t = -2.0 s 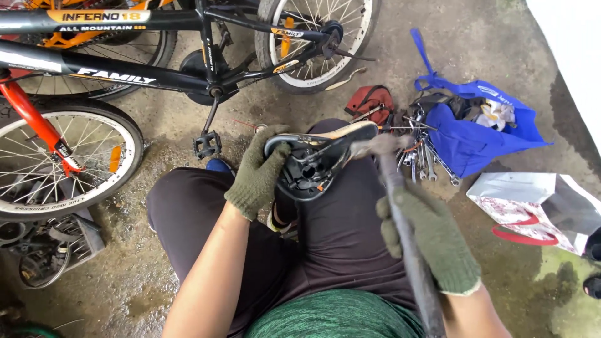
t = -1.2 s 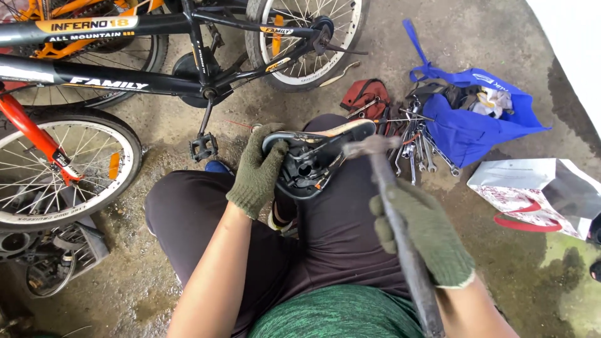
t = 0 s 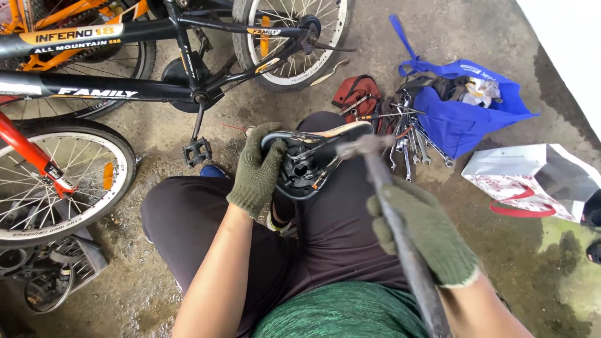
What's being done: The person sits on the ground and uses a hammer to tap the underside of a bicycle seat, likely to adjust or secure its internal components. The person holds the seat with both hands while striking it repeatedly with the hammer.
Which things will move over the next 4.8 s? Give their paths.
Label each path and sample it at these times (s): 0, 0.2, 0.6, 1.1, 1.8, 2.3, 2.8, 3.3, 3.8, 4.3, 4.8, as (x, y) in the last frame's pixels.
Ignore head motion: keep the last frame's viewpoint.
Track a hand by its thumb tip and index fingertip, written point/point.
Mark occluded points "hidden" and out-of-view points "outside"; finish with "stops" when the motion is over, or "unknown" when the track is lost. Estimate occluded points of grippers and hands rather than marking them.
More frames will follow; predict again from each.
ball-peen hammer: (392, 218) (367, 219) (414, 211) (413, 212) (361, 221) (364, 220) (379, 218) (401, 215) (398, 218) (393, 214) (405, 200)
right hand: (388, 192)/(385, 175) (382, 186)/(358, 190) (414, 188)/(399, 175) (411, 187)/(402, 180) (350, 196)/(339, 185) (349, 191)/(336, 184) (371, 190)/(372, 171) (393, 191)/(382, 184) (391, 188)/(377, 175) (392, 188)/(385, 177) (393, 195)/(388, 180)

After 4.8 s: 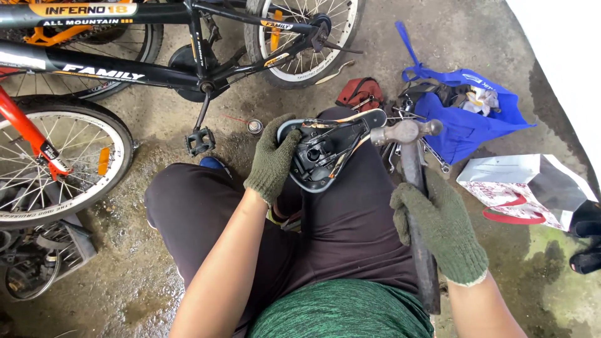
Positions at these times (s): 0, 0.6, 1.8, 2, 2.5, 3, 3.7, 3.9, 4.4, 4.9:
ball-peen hammer: (416, 199) (412, 188) (368, 173) (349, 184) (360, 178) (382, 177) (351, 197) (378, 188) (419, 163) (405, 194)
left hand: (300, 134)/(296, 118) (300, 132)/(293, 114) (289, 132)/(286, 114) (293, 130)/(288, 113) (295, 130)/(289, 114) (297, 135)/(292, 118) (293, 136)/(291, 118) (294, 135)/(291, 119) (291, 138)/(288, 121) (294, 151)/(289, 129)
right hand: (404, 194)/(399, 179) (390, 177)/(397, 171) (359, 188)/(366, 144) (335, 189)/(340, 159) (345, 183)/(354, 153) (369, 188)/(374, 165) (337, 204)/(348, 178) (362, 196)/(378, 168) (397, 165)/(419, 137) (394, 195)/(390, 173)

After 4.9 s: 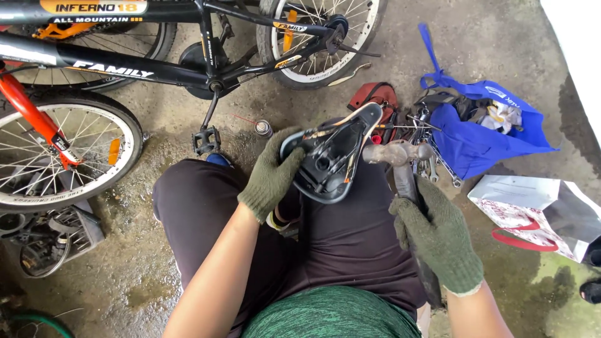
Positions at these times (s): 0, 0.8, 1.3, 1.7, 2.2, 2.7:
black bicycle seat: (330, 155) (322, 154) (320, 152) (322, 152) (324, 153) (320, 147)
ball-peen hammer: (411, 208) (392, 207) (418, 206) (379, 214) (403, 213) (422, 205)
left hand: (301, 155)/(298, 132) (294, 149)/(294, 130) (294, 143)/(295, 123) (286, 129)/(290, 119) stops
right hand: (400, 209)/(398, 184) (377, 174)/(376, 158) (396, 189)/(402, 155) (371, 190)/(370, 160) (404, 172)/(384, 167) (363, 197)/(360, 180)

